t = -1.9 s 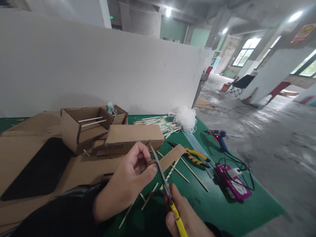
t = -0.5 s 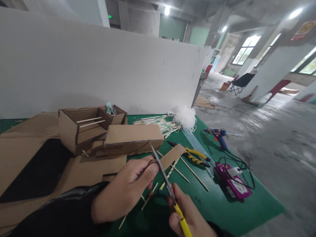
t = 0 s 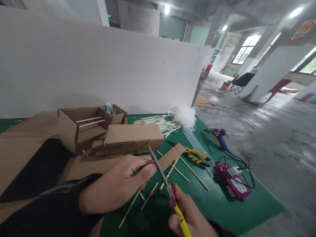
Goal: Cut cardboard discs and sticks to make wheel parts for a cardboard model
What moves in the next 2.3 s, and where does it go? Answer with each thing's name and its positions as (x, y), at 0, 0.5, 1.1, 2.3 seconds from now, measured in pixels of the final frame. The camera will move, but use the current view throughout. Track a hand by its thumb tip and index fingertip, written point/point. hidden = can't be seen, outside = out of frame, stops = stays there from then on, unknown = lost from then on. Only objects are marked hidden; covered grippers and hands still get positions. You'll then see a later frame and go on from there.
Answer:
scissors with red and yellow handles: (172, 197) (170, 199) (171, 196) (177, 178)
small cardboard disc: (151, 163) (147, 165) (145, 166) (156, 171)
left hand: (157, 164)/(144, 186) (153, 169)/(140, 189) (150, 172)/(135, 193) (164, 186)/(161, 175)
right hand: (164, 216)/(166, 205) (164, 220)/(164, 204) (162, 213)/(169, 206) (173, 136)/(173, 138)

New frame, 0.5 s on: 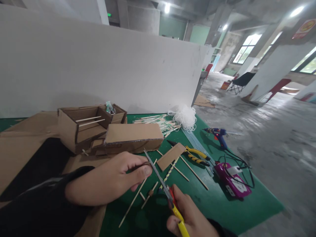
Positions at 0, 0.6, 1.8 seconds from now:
scissors with red and yellow handles: (170, 198) (171, 195) (177, 177)
small cardboard disc: (147, 164) (145, 165) (156, 171)
left hand: (153, 168)/(140, 188) (150, 171)/(135, 192) (164, 185)/(161, 174)
right hand: (163, 219)/(163, 203) (162, 212)/(169, 205) (173, 135)/(173, 138)

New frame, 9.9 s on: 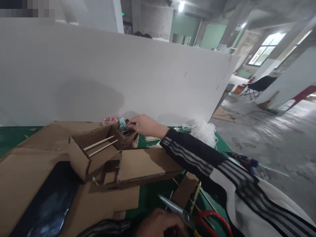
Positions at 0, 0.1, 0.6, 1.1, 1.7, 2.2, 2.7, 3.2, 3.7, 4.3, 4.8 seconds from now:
scissors with red and yellow handles: (192, 221) (192, 221) (192, 221) (192, 221) (192, 221) (192, 221) (192, 221) (192, 221) (193, 224) (207, 208) (204, 209)
small cardboard disc: hidden hidden outside outside outside outside (187, 219) (184, 210) (176, 206) (170, 202) (179, 218)
right hand: (130, 126)/(130, 130) (132, 127)/(132, 131) (198, 220)/(199, 226) outside outside outside (194, 217)/(195, 221) (203, 194)/(200, 200) (184, 227)/(184, 209) (209, 212)/(218, 216) (211, 226)/(214, 223)

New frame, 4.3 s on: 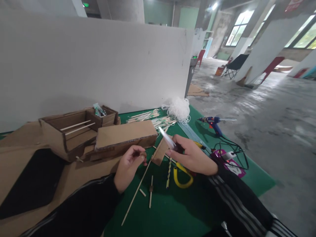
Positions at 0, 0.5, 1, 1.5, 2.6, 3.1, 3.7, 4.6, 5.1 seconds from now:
scissors with red and yellow handles: (176, 157) (173, 157) (163, 175) (166, 176) (170, 157) (177, 157) (172, 145) (227, 197) (238, 209)
small cardboard disc: (142, 155) (150, 165) (148, 163) (146, 158) hidden hidden hidden hidden (188, 202)
left hand: (146, 155)/(144, 152) (157, 166)/(154, 163) (156, 165)/(154, 163) (151, 158)/(152, 158) (154, 162)/(154, 168) (146, 157)/(145, 169) (143, 159)/(149, 173) (166, 200)/(174, 187) (179, 233)/(189, 211)
right hand: (168, 151)/(175, 152) (167, 157)/(170, 156) (158, 179)/(156, 171) (164, 183)/(153, 163) (172, 154)/(168, 146) (187, 158)/(170, 153) (192, 174)/(199, 137) (222, 151)/(222, 175) (220, 163)/(229, 189)

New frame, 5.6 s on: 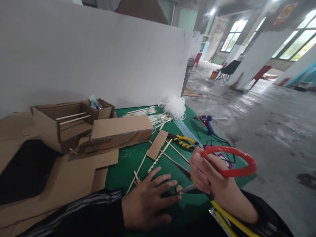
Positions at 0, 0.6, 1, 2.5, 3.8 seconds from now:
scissors with red and yellow handles: (212, 189) (204, 186) (203, 186) (200, 190) (197, 183)
small cardboard disc: (179, 190) (174, 189) stops
right hand: (194, 153)/(199, 170) (185, 148)/(190, 164) (183, 150)/(186, 165) (176, 156)/(183, 172) (172, 148)/(180, 161)

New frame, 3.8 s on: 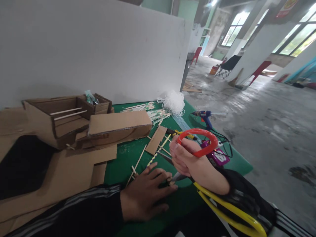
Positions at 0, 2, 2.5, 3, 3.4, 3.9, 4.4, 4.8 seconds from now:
scissors with red and yellow handles: (195, 175) (193, 179) (193, 180) (196, 176) (199, 172) (195, 177) (192, 182) (191, 182)
small cardboard disc: (171, 182) (170, 181) (169, 181) (169, 181) (168, 182) (167, 184) stops
left hand: (169, 210)/(179, 189) (167, 206)/(176, 188) (165, 200)/(174, 189) (167, 200)/(175, 187) (165, 191)/(174, 182) (165, 190)/(167, 181) (164, 189)/(166, 184) (164, 189)/(166, 184)
right hand: (170, 141)/(178, 155) (170, 143)/(173, 156) (166, 146)/(169, 159) unknown

